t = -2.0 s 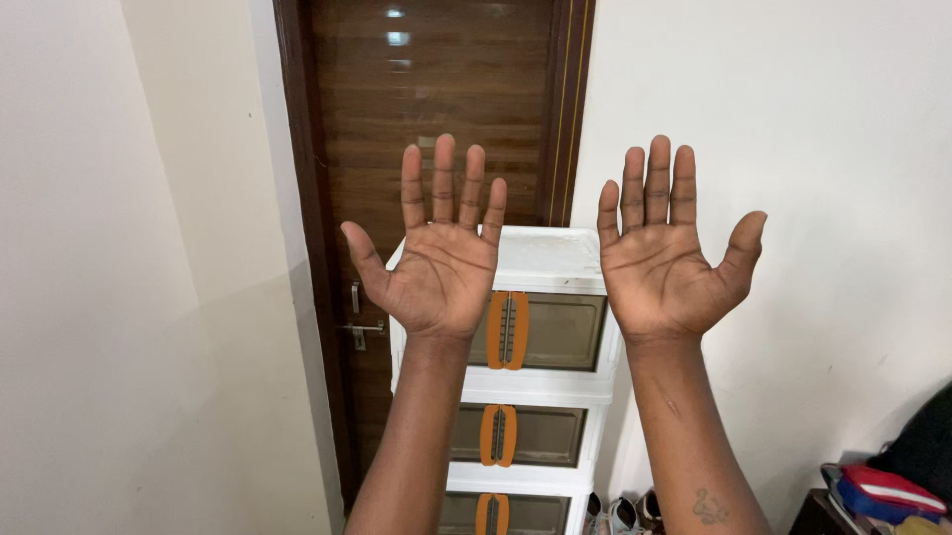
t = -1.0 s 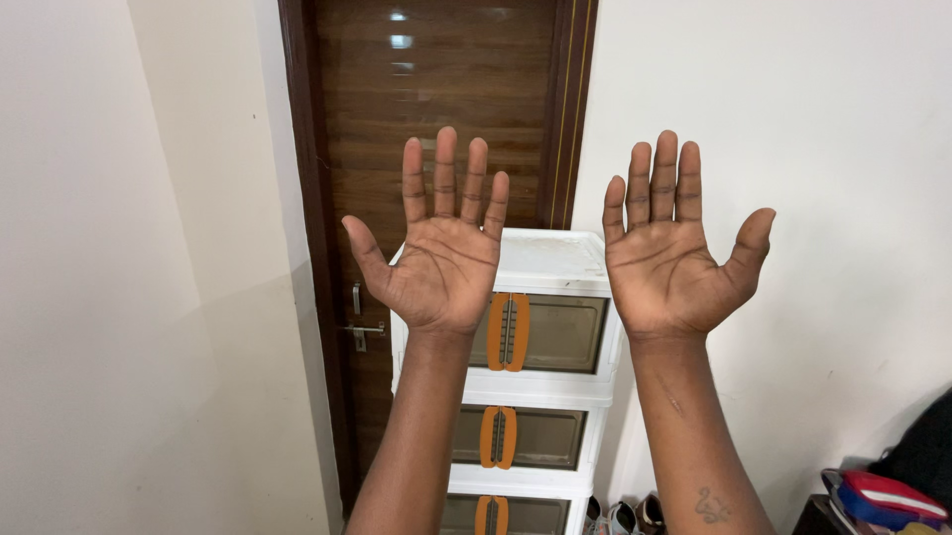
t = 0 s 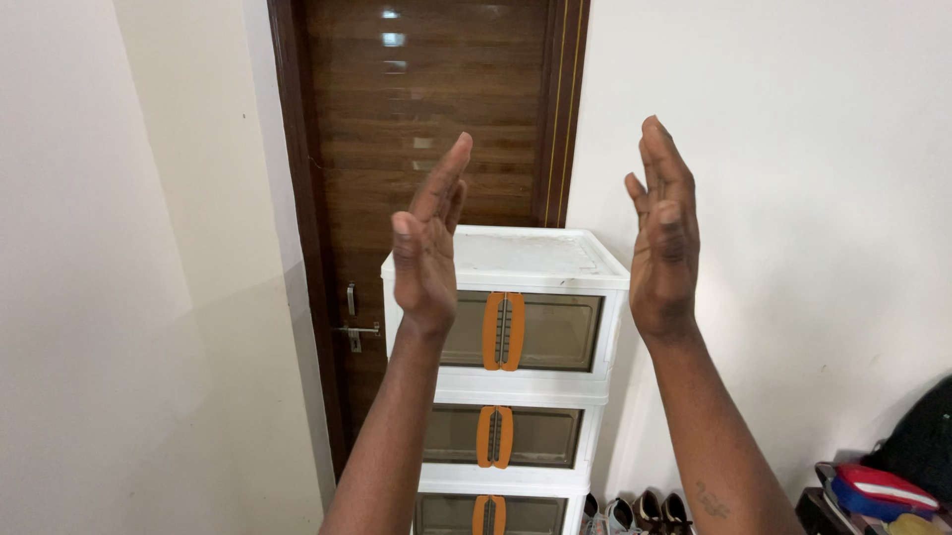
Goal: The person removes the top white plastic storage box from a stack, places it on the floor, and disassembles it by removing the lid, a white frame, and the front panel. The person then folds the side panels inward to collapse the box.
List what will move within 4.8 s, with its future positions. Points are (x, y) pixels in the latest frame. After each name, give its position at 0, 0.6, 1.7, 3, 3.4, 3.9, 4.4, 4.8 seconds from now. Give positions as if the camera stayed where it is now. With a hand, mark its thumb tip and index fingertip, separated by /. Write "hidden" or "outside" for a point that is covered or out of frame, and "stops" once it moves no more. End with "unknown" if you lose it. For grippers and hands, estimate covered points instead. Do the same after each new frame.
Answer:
left hand: (404, 225)/(459, 149) (528, 243)/(487, 162) (439, 230)/(451, 177) (418, 320)/(449, 304) (405, 337)/(434, 323) (408, 350)/(434, 339) (416, 350)/(438, 341) (419, 352)/(433, 342)
right hand: (668, 212)/(658, 131) (597, 229)/(656, 150) (672, 237)/(688, 182) (672, 325)/(654, 311) (665, 343)/(647, 330) (662, 357)/(643, 347) (677, 358)/(657, 351) (675, 353)/(659, 350)

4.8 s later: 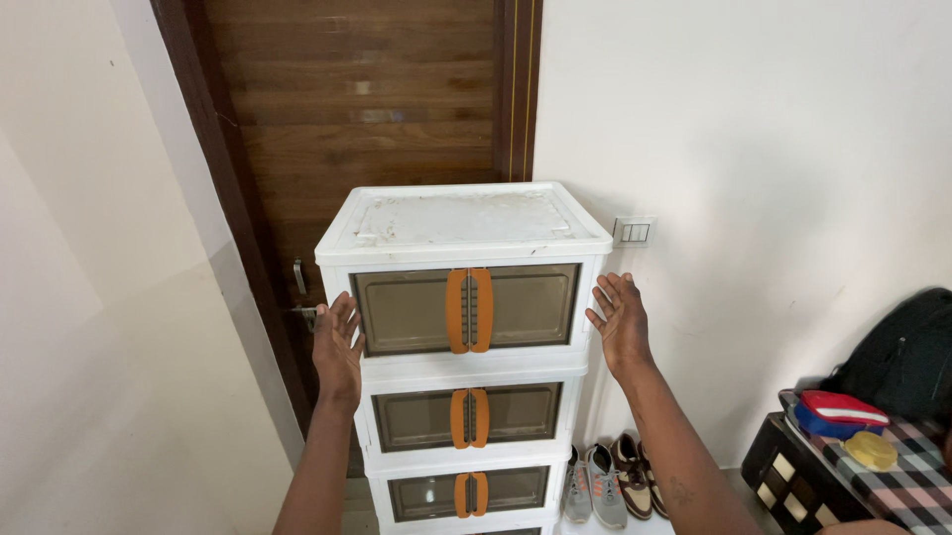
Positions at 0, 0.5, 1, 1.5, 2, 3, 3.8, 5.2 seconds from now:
white plastic storage box with orange handles: (469, 296) (469, 318) (473, 325) (471, 323) (477, 323) (475, 334) (467, 343) (236, 431)
white plastic box lid: (464, 221) (464, 221) (469, 260) (464, 258) (465, 259) (467, 267) (463, 272) (183, 354)
left hand: (320, 310)/(345, 295) (328, 301)/(325, 294) (348, 284)/(332, 289) (351, 283)/(335, 294) (356, 283)/(339, 297) (344, 282)/(348, 301) (333, 295)/(336, 290) outside
right hand: (629, 278)/(611, 276) (604, 277)/(594, 277) (588, 268)/(581, 278) (586, 268)/(594, 276) (591, 269)/(596, 275) (592, 280)/(589, 286) (591, 283)/(587, 290) (366, 303)/(361, 306)

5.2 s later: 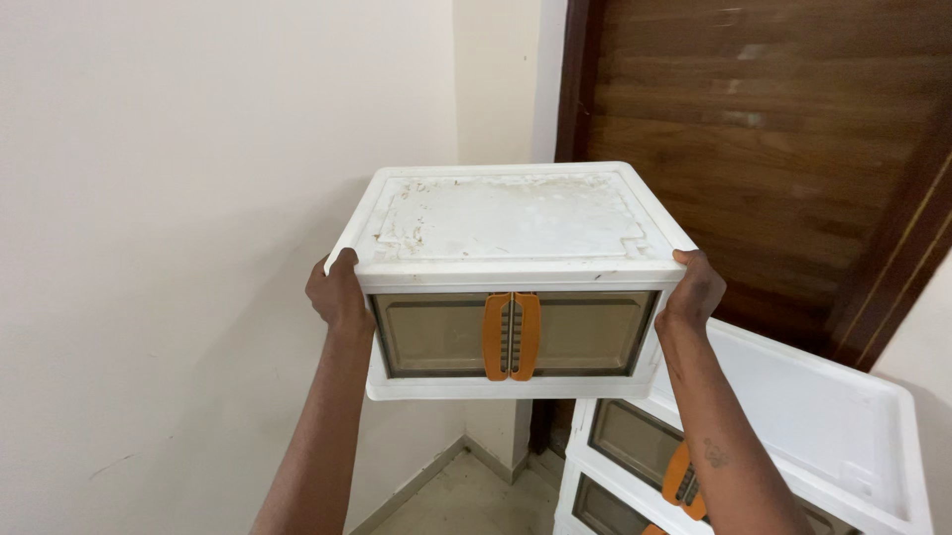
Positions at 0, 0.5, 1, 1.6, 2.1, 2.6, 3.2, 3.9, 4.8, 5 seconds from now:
white plastic storage box with orange handles: (512, 320) (448, 334) (392, 351) (278, 436) outside outside outside outside outside outside
white plastic box lid: (509, 220) (434, 242) (368, 259) (234, 339) (90, 476) (58, 526) outside outside outside outside
left hand: (351, 256)/(347, 251) (285, 298)/(281, 288) (210, 343)/(203, 329) (21, 496)/(3, 479) outside outside outside outside outside outside
right hand: (683, 252)/(674, 254) (593, 264)/(590, 262) (527, 267)/(526, 264) (421, 319)/(420, 308) (319, 413)/(314, 390) (294, 459)/(292, 430) (333, 489)/(327, 464) outside/(348, 518) outside outside

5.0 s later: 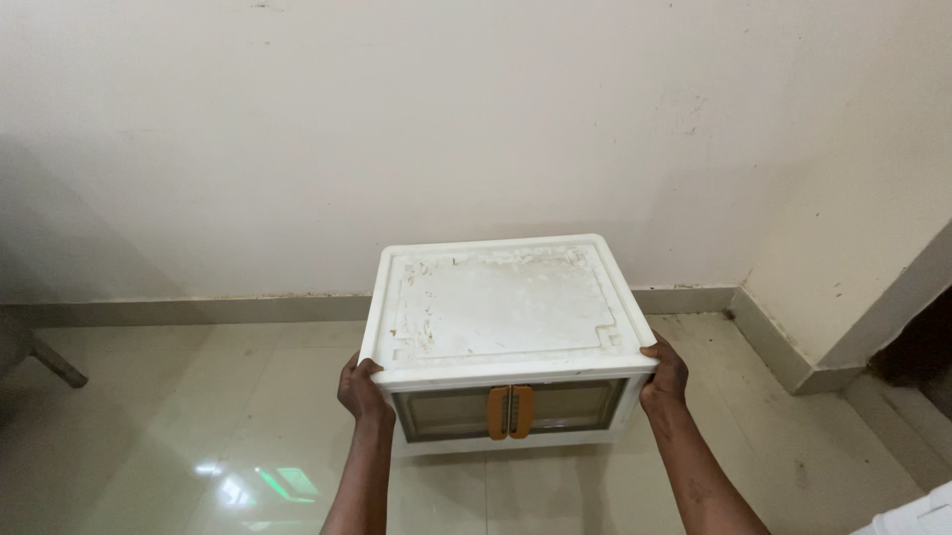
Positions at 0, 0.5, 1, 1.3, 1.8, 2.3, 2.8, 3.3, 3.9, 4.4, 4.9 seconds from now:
white plastic storage box with orange handles: (510, 397) (507, 405) (507, 403) (506, 398) (504, 398) (504, 397) (504, 389) (508, 389) (507, 388) (493, 392) (483, 396)
white plastic box lid: (504, 306) (502, 318) (503, 317) (502, 311) (501, 312) (500, 312) (497, 306) (501, 306) (500, 306) (485, 310) (478, 314)
left hand: (376, 368)/(367, 351) (378, 377)/(369, 360) (383, 373)/(374, 359) (386, 361)/(365, 377) (394, 369)/(371, 381) (390, 368)/(369, 373) (384, 370)/(369, 370) (381, 365)/(372, 365) (384, 360)/(372, 362) (369, 367)/(355, 367) (348, 370)/(345, 371)
right hand: (645, 349)/(642, 327) (638, 360)/(636, 337) (637, 359)/(637, 339) (634, 352)/(633, 344) (637, 351)/(635, 358) (633, 355)/(633, 362) (633, 360)/(634, 349) (639, 351)/(639, 348) (639, 347)/(641, 343) (620, 353)/(622, 342) (607, 360)/(618, 347)

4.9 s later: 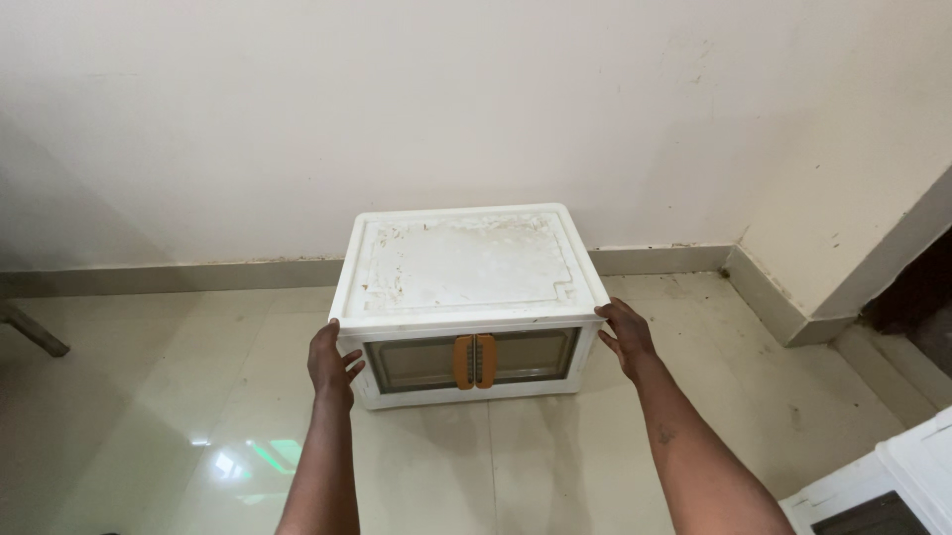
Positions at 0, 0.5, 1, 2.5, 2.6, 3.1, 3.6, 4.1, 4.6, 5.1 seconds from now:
white plastic storage box with orange handles: (473, 346) (466, 344) (441, 344) (455, 346) stops
white plastic box lid: (467, 266) (460, 264) (435, 261) (444, 257) stops
left hand: (334, 323)/(331, 327) (336, 323)/(322, 327) (320, 328)/(309, 327) (323, 326)/(312, 318) (323, 319)/(320, 317) (324, 315)/(325, 311) (395, 303)/(401, 304) (418, 300)/(421, 301) (421, 301)/(426, 300) (428, 306)/(434, 305)
right hand: (598, 310)/(608, 299) (581, 311)/(587, 299) (570, 308)/(571, 293) (595, 292)/(591, 291) (598, 287)/(593, 285) (597, 287)/(591, 281) (587, 293)/(586, 284) (584, 300)/(579, 305) (563, 298)/(555, 305) (593, 279)/(587, 300)

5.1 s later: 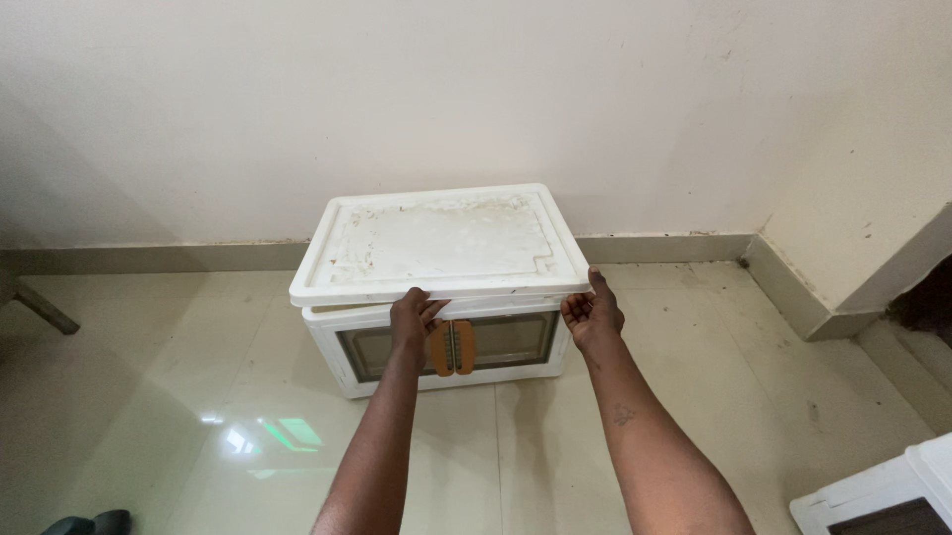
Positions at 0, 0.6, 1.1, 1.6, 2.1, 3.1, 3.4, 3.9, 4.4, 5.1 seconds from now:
left hand: (422, 294)/(429, 293) (418, 300)/(418, 306) (423, 287)/(435, 288) (427, 280)/(438, 292) (422, 281)/(421, 294) (417, 280)/(433, 294) (418, 277)/(429, 286) (414, 281)/(420, 290) (373, 287)/(343, 289) (370, 294)/(333, 289)
right hand: (591, 271)/(584, 292) (559, 282)/(559, 293) (500, 295)/(534, 296) (489, 298)/(556, 300) (492, 304)/(503, 316) (575, 290)/(627, 285) (582, 279)/(592, 279) (581, 256)/(573, 266) (576, 271)/(576, 271) (572, 273)/(572, 274)

